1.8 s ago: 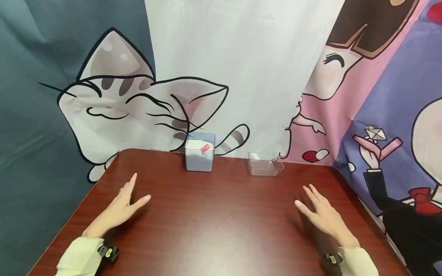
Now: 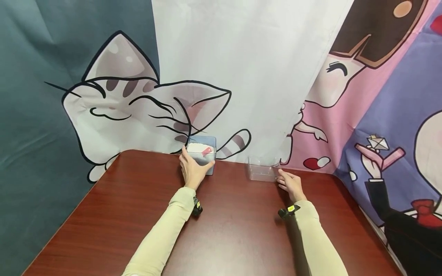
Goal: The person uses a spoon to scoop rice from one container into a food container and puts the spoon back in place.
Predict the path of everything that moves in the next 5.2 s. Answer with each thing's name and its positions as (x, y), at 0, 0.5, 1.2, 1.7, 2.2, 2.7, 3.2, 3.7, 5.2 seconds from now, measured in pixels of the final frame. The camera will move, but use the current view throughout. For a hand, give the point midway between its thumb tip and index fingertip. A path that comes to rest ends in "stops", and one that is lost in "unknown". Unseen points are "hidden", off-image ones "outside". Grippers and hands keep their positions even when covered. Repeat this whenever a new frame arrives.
gray container of rice: (201, 155) (201, 154) (201, 153) (200, 158) (193, 172) (190, 184) (189, 185) (190, 191) (190, 195)
clear plastic food container: (264, 169) (263, 170) (264, 172) (266, 177) (266, 188) (261, 199) (266, 205) (267, 207) (271, 211)
pink plastic scoop: (207, 151) (207, 150) (207, 152) (204, 157) (197, 174) (195, 186) (194, 188) (195, 194) (195, 194)
left hand: (198, 152) (198, 153) (201, 151) (198, 157) (191, 172) (188, 184) (188, 187) (189, 193) (174, 177)
right hand: (280, 172) (278, 174) (279, 177) (283, 182) (284, 196) (281, 209) (288, 217) (289, 220) (295, 226)

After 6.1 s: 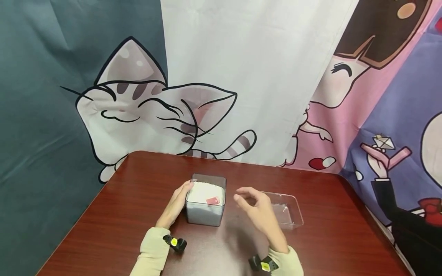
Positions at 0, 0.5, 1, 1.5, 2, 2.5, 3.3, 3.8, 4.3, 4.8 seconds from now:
pink plastic scoop: (213, 201) (213, 201) (213, 201) (215, 193) (220, 189) stops
left hand: (192, 183) (190, 188) (189, 188) (189, 189) stops
right hand: (235, 197) (218, 199) (213, 203) (222, 188) (233, 184) (233, 184) (231, 184) (230, 187) (238, 186) (240, 186)

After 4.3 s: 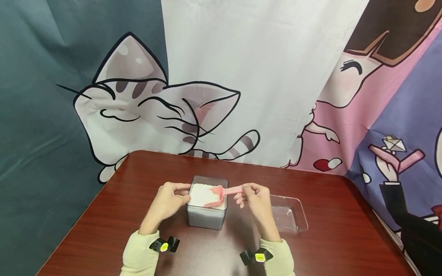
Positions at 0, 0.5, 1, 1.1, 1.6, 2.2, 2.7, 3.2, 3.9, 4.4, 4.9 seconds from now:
pink plastic scoop: (222, 193) (221, 192) (221, 193) (221, 193) (222, 192) (223, 190) (224, 189) (240, 185) (283, 190) (298, 199) (294, 203)
right hand: (241, 189) (243, 189) (243, 187) (243, 187) (244, 187) (246, 186) (249, 185) (265, 183) (311, 189) (326, 198) (321, 200)

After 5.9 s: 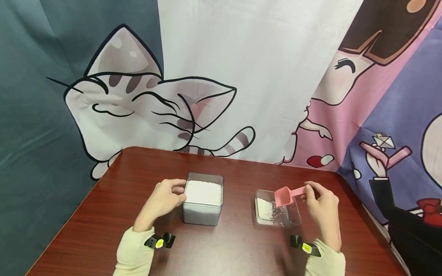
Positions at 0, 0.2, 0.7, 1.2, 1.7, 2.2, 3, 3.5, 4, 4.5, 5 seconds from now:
pink plastic scoop: (288, 195) (286, 194) (283, 194) (276, 186) (259, 181) (236, 184) (215, 190) (207, 192) stops
right hand: (308, 185) (305, 184) (305, 184) (304, 180) (290, 175) (262, 176) (235, 182) (220, 187) (219, 189) (223, 187) (228, 186)

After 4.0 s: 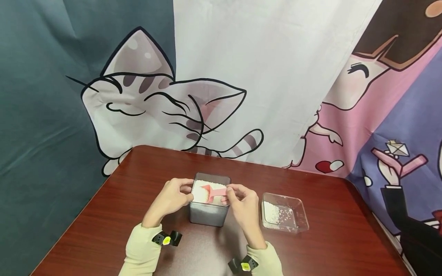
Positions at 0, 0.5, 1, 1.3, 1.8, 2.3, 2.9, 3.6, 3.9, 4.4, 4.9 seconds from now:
pink plastic scoop: (213, 192) (215, 193) (216, 193) (217, 193) (217, 193) (216, 192) (217, 192) (219, 192) (222, 191) (228, 188) (245, 185)
right hand: (226, 190) (230, 189) (235, 187) (237, 187) (238, 187) (238, 187) (238, 188) (241, 187) (245, 185) (253, 183) (271, 181)

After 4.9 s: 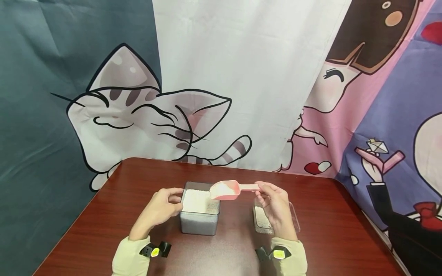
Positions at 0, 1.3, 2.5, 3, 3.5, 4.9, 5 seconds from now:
pink plastic scoop: (233, 189) (286, 199) (286, 206) (288, 205) (289, 207) (273, 197) (269, 196)
right hand: (258, 184) (312, 195) (311, 201) (312, 198) (308, 197) (298, 191) (294, 190)

